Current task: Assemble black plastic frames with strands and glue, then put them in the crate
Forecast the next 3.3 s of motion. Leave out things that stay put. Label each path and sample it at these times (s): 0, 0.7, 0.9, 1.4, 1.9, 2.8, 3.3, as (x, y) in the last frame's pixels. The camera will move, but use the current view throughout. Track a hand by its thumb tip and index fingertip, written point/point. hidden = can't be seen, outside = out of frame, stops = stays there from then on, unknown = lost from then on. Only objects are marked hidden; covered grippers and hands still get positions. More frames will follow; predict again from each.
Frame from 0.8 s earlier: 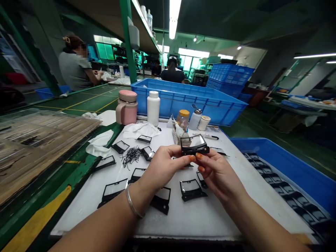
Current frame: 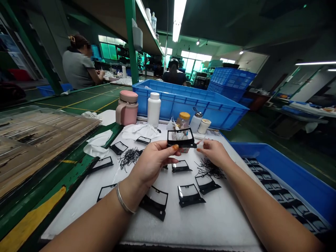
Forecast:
black plastic frame with clear window: (181, 139) (188, 146) (189, 148) stops
small translucent glue bottle: (201, 145) (238, 149) (224, 154) (218, 157) stops
left hand: (182, 146)/(184, 147) (184, 150)/(184, 155) (186, 152)/(187, 159) stops
right hand: (197, 149)/(198, 148) (227, 148)/(231, 141) (215, 158)/(220, 145) (209, 161)/(214, 151) stops

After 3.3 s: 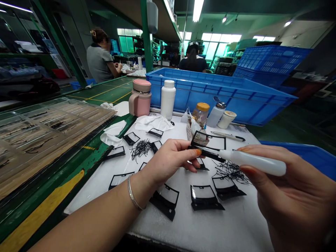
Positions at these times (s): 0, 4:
black plastic frame with clear window: (209, 146) (205, 140)
small translucent glue bottle: (252, 162) (290, 159)
left hand: (205, 152)/(204, 159) (201, 146)/(201, 154)
right hand: (239, 163)/(245, 150) (295, 159)/(281, 152)

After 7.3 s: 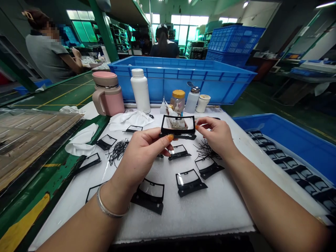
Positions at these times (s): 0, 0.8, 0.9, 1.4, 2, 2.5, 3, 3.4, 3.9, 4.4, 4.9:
black plastic frame with clear window: (178, 127) (183, 132) (183, 132) (182, 132) (181, 132) (182, 133) (187, 138) (196, 153) (200, 159) (199, 162) (198, 161)
left hand: (175, 135)/(174, 144) (180, 140)/(182, 146) (180, 140)/(183, 144) (179, 138)/(183, 143) (179, 139)/(183, 140) (178, 139)/(181, 143) (173, 144)/(190, 134) (173, 148)/(198, 140) (179, 154)/(202, 145) (182, 155)/(200, 148) (177, 153)/(195, 146)
right hand: (197, 126)/(194, 123) (188, 142)/(184, 137) (189, 141)/(184, 136) (191, 140)/(182, 135) (191, 140)/(179, 135) (191, 141)/(181, 135) (196, 147)/(194, 130) (200, 150)/(200, 142) (201, 152)/(200, 149) (201, 155)/(197, 155) (199, 154)/(195, 153)

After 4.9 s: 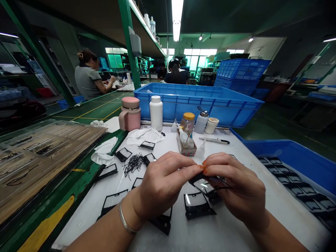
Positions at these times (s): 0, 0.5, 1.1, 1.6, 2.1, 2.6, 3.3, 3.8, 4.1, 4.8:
black plastic frame with clear window: (206, 183) (202, 172) (195, 156) (195, 155) (195, 159) (202, 179) (204, 183) (204, 183) (204, 182) (194, 160)
left hand: (188, 174)/(203, 169) (188, 170)/(203, 164) (193, 164)/(198, 162) (194, 165)/(197, 157) (192, 163)/(195, 162) (187, 171)/(204, 172) (190, 177)/(208, 178) (191, 178)/(206, 178) (189, 176)/(206, 176) (190, 166)/(194, 162)
right hand: (207, 177)/(204, 175) (203, 175)/(200, 169) (199, 170)/(203, 171) (200, 167)/(205, 172) (197, 168)/(198, 162) (211, 161)/(201, 155) (209, 167)/(200, 158) (207, 167)/(199, 159) (208, 167)/(200, 159) (209, 161)/(201, 155)

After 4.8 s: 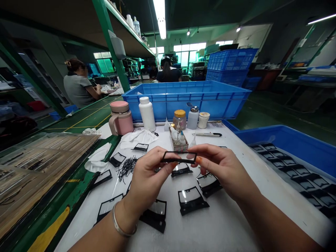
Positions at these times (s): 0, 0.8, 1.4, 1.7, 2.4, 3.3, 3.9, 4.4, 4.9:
black plastic frame with clear window: (180, 157) (178, 154) (178, 153) (178, 154) (184, 176) (185, 167) (184, 167) (179, 166) (180, 173)
left hand: (176, 164)/(180, 159) (178, 160)/(180, 157) (178, 160)/(182, 156) (179, 160)/(181, 156) (170, 166)/(185, 161) (172, 155)/(175, 156) (172, 156)/(173, 159) (168, 155)/(169, 159) (171, 160)/(171, 165)
right hand: (193, 157)/(188, 151) (186, 163)/(185, 161) (187, 161)/(185, 158) (188, 161)/(184, 157) (191, 159)/(189, 164) (195, 155)/(197, 163) (193, 155)/(196, 162) (193, 154)/(192, 154) (197, 164)/(191, 162)

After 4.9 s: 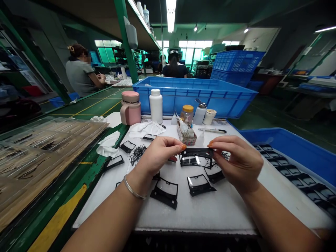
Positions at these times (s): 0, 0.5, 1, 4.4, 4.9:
black plastic frame with clear window: (196, 157) (196, 156) (199, 144) (284, 178) (292, 179)
right hand: (212, 151)/(210, 147) (212, 153)/(209, 150) (208, 153)/(209, 151) (283, 178)/(287, 177) (293, 175)/(297, 175)

